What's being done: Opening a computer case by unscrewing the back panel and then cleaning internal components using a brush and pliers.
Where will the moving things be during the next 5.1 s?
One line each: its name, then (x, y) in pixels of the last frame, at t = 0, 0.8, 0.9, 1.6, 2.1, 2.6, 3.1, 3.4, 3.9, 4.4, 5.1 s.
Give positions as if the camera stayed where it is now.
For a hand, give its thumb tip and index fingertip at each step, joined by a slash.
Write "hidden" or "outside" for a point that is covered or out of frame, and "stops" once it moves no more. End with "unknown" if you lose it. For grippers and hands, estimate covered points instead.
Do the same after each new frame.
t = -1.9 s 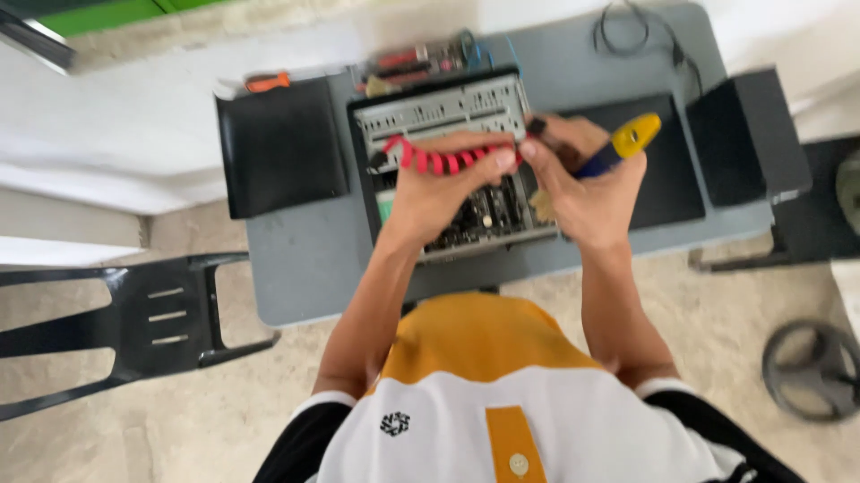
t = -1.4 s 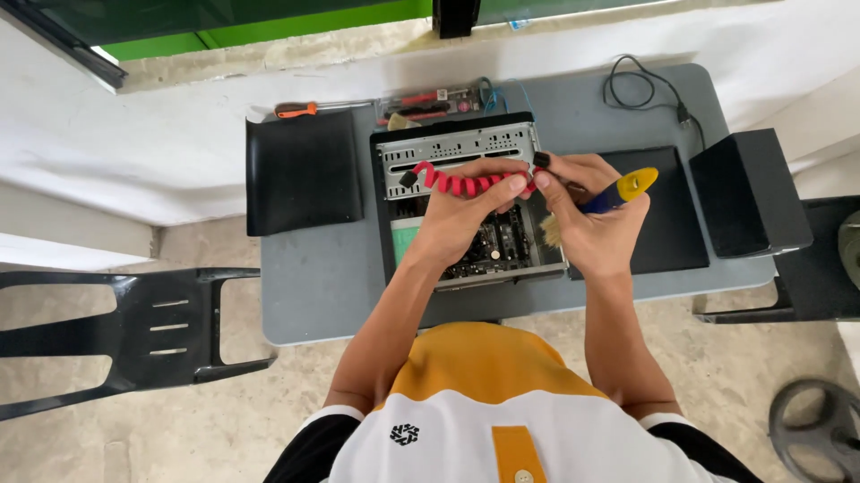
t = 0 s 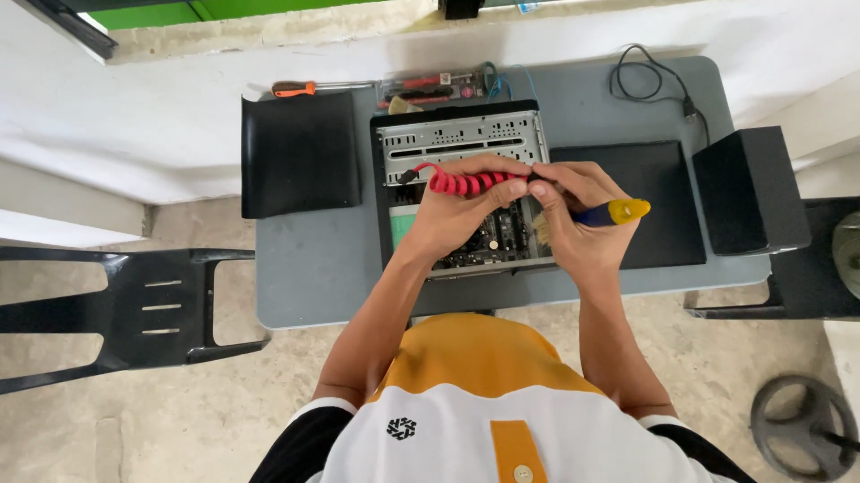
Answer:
red coiled SATA cable: (465, 184) (489, 169) (489, 165) (497, 154) (474, 169) (490, 177) (473, 177) (481, 175) (495, 178) (463, 199) (470, 197)
blue and yellow paintbrush: (595, 216) (596, 208) (582, 204) (605, 204) (669, 222) (606, 224) (619, 214) (600, 219) (598, 218) (652, 219) (644, 209)
left hand: (524, 181)/(530, 166) (492, 166)/(493, 144) (488, 155)/(492, 131) (531, 175)/(514, 128) (466, 133)/(505, 133) (485, 140)/(535, 145) (465, 140)/(513, 146) (468, 142)/(521, 154) (494, 172)/(538, 154) (478, 166)/(481, 188) (477, 175)/(502, 170)
right hand: (538, 177)/(537, 168) (556, 181)/(553, 178) (546, 182)/(544, 178) (560, 178)/(552, 176) (708, 189)/(639, 180) (583, 213)/(558, 211) (634, 202)/(586, 207) (587, 195)/(561, 211) (593, 190)/(573, 204) (658, 205)/(626, 210) (649, 192)/(618, 198)

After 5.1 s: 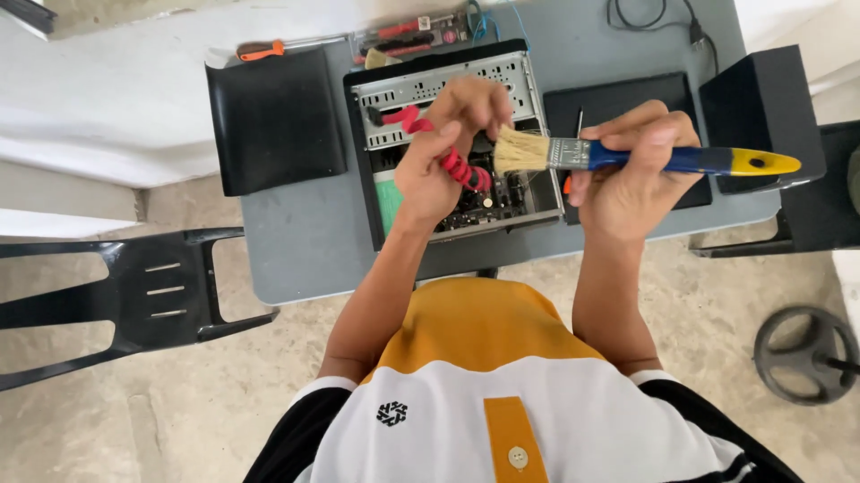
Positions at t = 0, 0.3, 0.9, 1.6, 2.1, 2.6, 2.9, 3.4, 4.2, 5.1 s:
red coiled SATA cable: (449, 158) (462, 141) (470, 149) (477, 168) (475, 169) (488, 167) (483, 163) (479, 179) (524, 204) (539, 219)
blue and yellow paintbrush: (642, 157) (603, 149) (603, 174) (634, 149) (622, 139) (627, 135) (625, 135) (623, 142) (709, 151) (667, 140)
left hand: (454, 133)/(482, 124) (460, 133)/(505, 66) (474, 122)/(540, 94) (482, 124)/(533, 110) (481, 103)/(513, 133) (469, 112)/(538, 72) (472, 114)/(536, 71) (481, 102)/(537, 87) (545, 129)/(571, 125) (542, 191)/(559, 182)
right hand: (647, 136)/(613, 145) (581, 141)/(561, 155) (583, 151)/(566, 161) (616, 124)/(594, 140) (600, 114)/(579, 135) (611, 108)/(587, 129) (607, 104)/(578, 128) (603, 115)/(583, 129) (709, 109)/(674, 132) (626, 139)/(637, 141)

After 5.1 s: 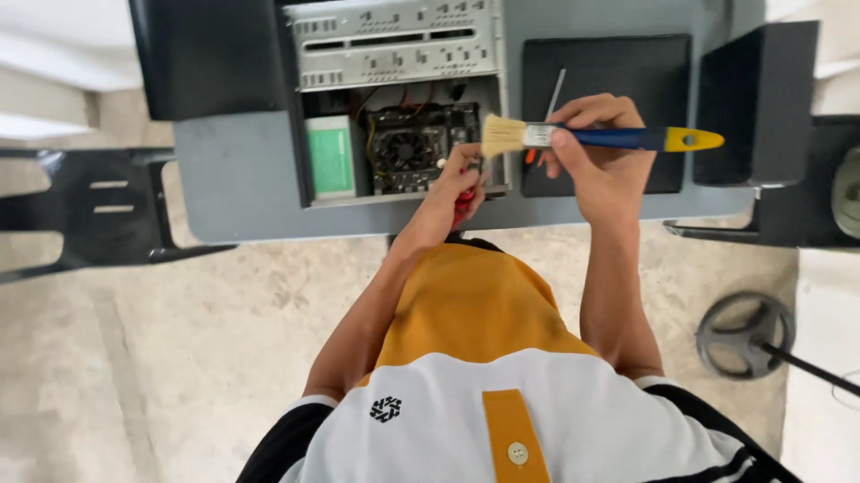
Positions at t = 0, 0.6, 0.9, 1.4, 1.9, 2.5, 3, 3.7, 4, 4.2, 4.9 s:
red coiled SATA cable: (464, 200) (394, 190) (376, 205) (387, 209) (417, 144) (466, 87) (490, 60) (475, 61) (470, 65) (471, 66) (479, 72)
blue and yellow paintbrush: (602, 137) (521, 204) (496, 218) (500, 233) (556, 184) (614, 140) (647, 133) (661, 126) (678, 111) (683, 104) (687, 125)
left hand: (471, 169)/(492, 162) (399, 188)/(409, 192) (381, 202)/(389, 210) (376, 204)/(399, 225) (416, 142)/(433, 168) (463, 76)/(482, 103) (487, 53)/(505, 76) (469, 55)/(498, 73) (469, 60)/(492, 80) (468, 61)/(491, 80) (469, 70)/(498, 85)
right hand: (557, 128)/(571, 132) (447, 193)/(455, 176) (409, 213)/(422, 191) (399, 224)/(419, 203) (426, 192)/(448, 166) (496, 130)/(506, 126) (508, 109)/(527, 105) (518, 124)/(534, 113) (552, 84)/(554, 76) (596, 69)/(550, 92) (598, 71)/(556, 100)

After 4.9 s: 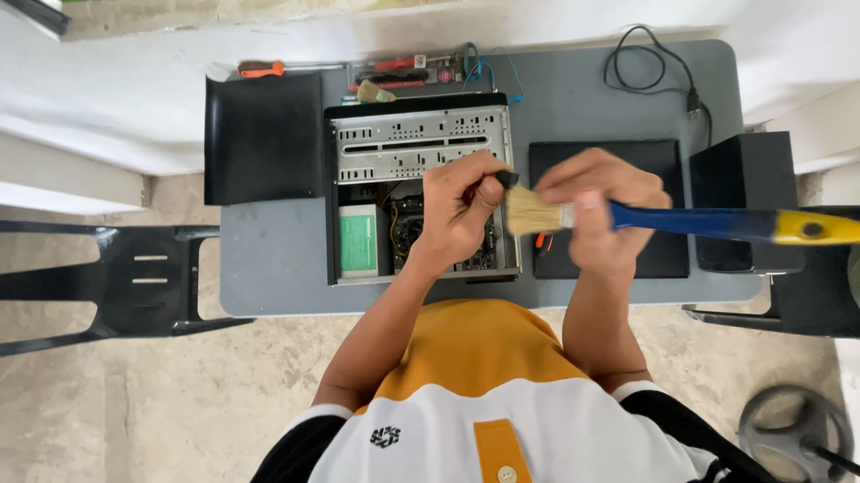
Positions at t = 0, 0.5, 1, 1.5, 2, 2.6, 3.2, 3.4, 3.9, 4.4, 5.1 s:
red coiled SATA cable: (500, 178) (498, 185) (498, 182) (489, 178) (490, 177) (484, 174) (488, 180) (482, 178) (486, 176) (478, 185) (478, 183)
blue and yellow paintbrush: (679, 221) (680, 228) (665, 226) (649, 222) (651, 228) (631, 227) (641, 223) (656, 223) (655, 223) (675, 209) (657, 215)
left hand: (492, 178)/(515, 187) (487, 179)/(512, 194) (494, 179)/(512, 191) (478, 177)/(506, 193) (480, 176)/(503, 190) (468, 176)/(499, 184) (469, 173)/(497, 192) (458, 172)/(489, 197) (471, 180)/(496, 185) (499, 183)/(504, 185) (488, 183)/(504, 181)
right hand: (598, 179)/(565, 199) (600, 171)/(573, 197) (581, 174)/(562, 197) (563, 169)/(547, 199) (557, 191)/(543, 210) (545, 179)/(533, 202) (569, 174)/(551, 192) (591, 174)/(567, 192) (572, 169)/(548, 187) (600, 160)/(570, 181) (573, 172)/(554, 196)

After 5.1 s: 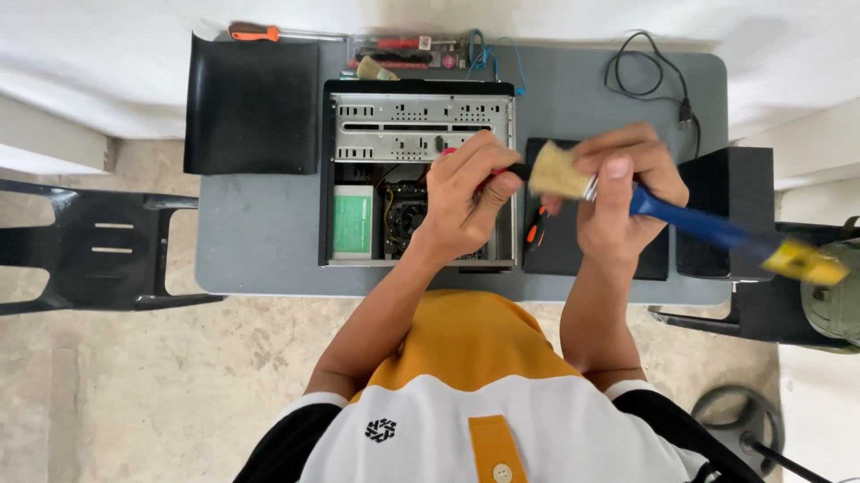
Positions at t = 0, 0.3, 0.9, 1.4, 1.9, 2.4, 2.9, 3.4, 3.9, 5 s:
red coiled SATA cable: (501, 170) (510, 167) (508, 169) (505, 168) (494, 168) (485, 165) (479, 170) (474, 169) (469, 173) (488, 169)
blue and yellow paintbrush: (679, 217) (671, 220) (668, 221) (669, 224) (670, 215) (663, 227) (643, 227) (642, 235) (654, 229) (666, 230)
left hand: (514, 171)/(526, 170) (510, 169)/(523, 171) (506, 175)/(525, 176) (501, 170)/(521, 171) (488, 171)/(512, 171) (474, 171)/(502, 168) (466, 167)/(498, 170) (462, 166)/(495, 166) (455, 178)/(490, 179) (474, 170)/(509, 167)
right hand: (599, 167)/(574, 191) (583, 172)/(561, 194) (591, 172)/(563, 189) (574, 178)/(559, 201) (561, 171)/(550, 197) (567, 172)/(541, 187) (561, 169)/(538, 179) (530, 182)/(524, 200) (555, 184)/(532, 190) (561, 172)/(549, 201)

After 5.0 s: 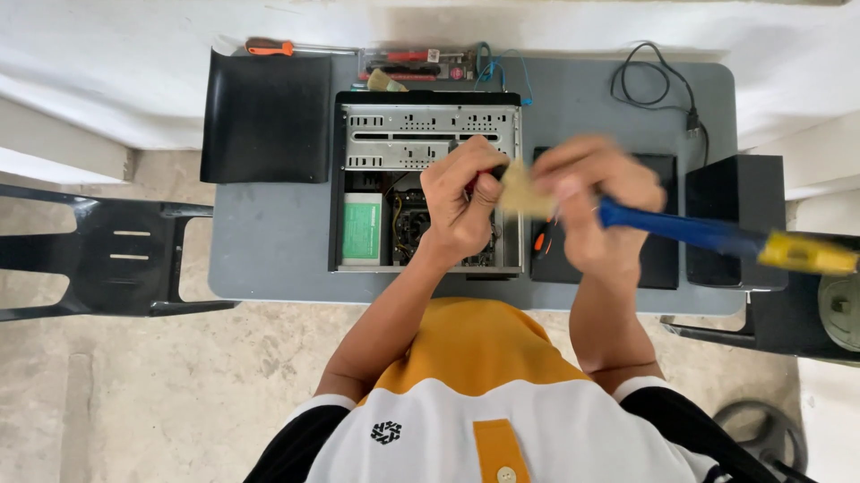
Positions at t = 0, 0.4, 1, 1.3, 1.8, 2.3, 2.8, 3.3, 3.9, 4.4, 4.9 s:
red coiled SATA cable: (494, 172) (494, 173) (491, 169) (496, 170) (505, 160) (491, 158) (501, 153) (505, 150) (466, 163) (458, 160) (468, 191)
blue and yellow paintbrush: (672, 228) (665, 224) (668, 219) (661, 223) (660, 223) (653, 220) (648, 217) (659, 215) (666, 202) (606, 196) (605, 200)
left hand: (481, 172)/(515, 170) (480, 173)/(513, 172) (477, 172)/(508, 171) (482, 170)/(512, 173) (485, 166)/(519, 167) (481, 162)/(511, 164) (485, 154)/(515, 155) (490, 155)/(519, 157) (422, 109)/(471, 121) (432, 107)/(464, 134) (429, 124)/(521, 128)
right hand: (566, 173)/(554, 202) (569, 174)/(556, 194) (564, 171)/(549, 198) (570, 167)/(555, 190) (574, 171)/(558, 191) (551, 168)/(549, 192) (564, 175)/(551, 184) (553, 170)/(547, 188) (569, 151)/(552, 165) (507, 155)/(503, 175) (507, 162)/(501, 170)

